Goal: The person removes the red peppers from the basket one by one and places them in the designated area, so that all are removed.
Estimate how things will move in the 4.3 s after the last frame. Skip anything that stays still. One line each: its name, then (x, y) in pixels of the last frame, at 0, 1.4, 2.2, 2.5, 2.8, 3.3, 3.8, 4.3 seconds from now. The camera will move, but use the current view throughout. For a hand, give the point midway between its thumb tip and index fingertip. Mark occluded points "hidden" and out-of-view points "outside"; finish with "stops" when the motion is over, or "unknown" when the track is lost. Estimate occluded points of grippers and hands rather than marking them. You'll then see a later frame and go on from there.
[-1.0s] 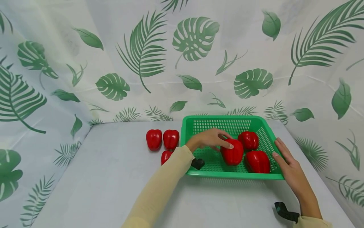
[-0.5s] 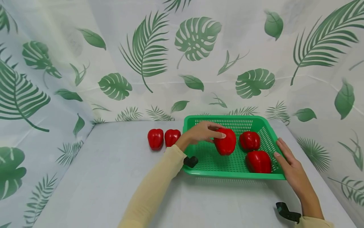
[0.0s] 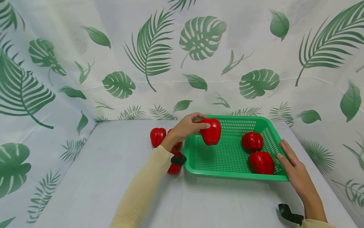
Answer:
red bell pepper: (211, 132) (158, 140) (153, 155) (154, 158) stops
left hand: (215, 123) (161, 130) (157, 146) (158, 149) (159, 150) (158, 149) (144, 131) (147, 112)

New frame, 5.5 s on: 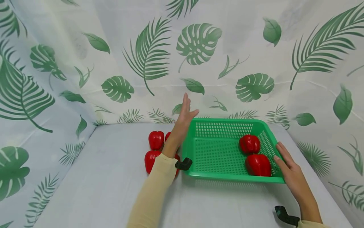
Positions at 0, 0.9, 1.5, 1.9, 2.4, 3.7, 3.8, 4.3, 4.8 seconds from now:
red bell pepper: (250, 144) (250, 144) (250, 144) (250, 144) (251, 143) (246, 136) (244, 135) (235, 133) (227, 128)
left hand: (198, 101) (241, 114) (256, 121) (262, 130) (261, 138) (253, 131) (251, 130) (242, 128) (233, 123)

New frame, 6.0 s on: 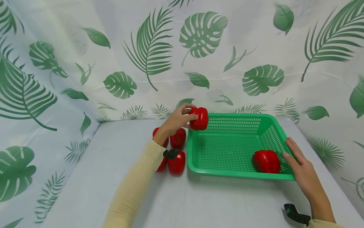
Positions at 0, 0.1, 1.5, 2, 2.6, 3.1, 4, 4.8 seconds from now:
red bell pepper: (198, 118) (193, 119) (145, 125) (141, 131) (143, 137) (145, 137) stops
left hand: (203, 112) (197, 112) (148, 119) (144, 126) (147, 132) (149, 132) (156, 110) (194, 103)

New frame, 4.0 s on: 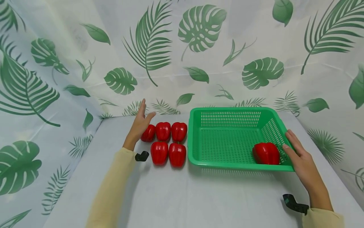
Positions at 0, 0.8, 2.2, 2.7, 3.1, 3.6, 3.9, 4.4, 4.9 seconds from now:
red bell pepper: (266, 154) (266, 154) (266, 154) (266, 154) (267, 155) (264, 148) (261, 141) (245, 134) (224, 127)
left hand: (156, 105) (193, 98) (268, 129) (276, 150) (277, 151) (273, 142) (267, 134) (250, 126) (228, 119)

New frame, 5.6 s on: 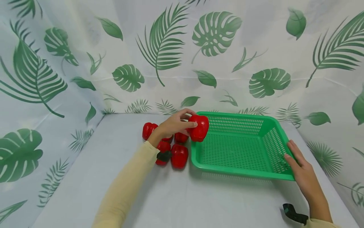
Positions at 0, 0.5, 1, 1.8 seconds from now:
red bell pepper: (197, 128) (173, 128) (152, 133) (140, 145)
left hand: (202, 120) (178, 120) (154, 126) (144, 137)

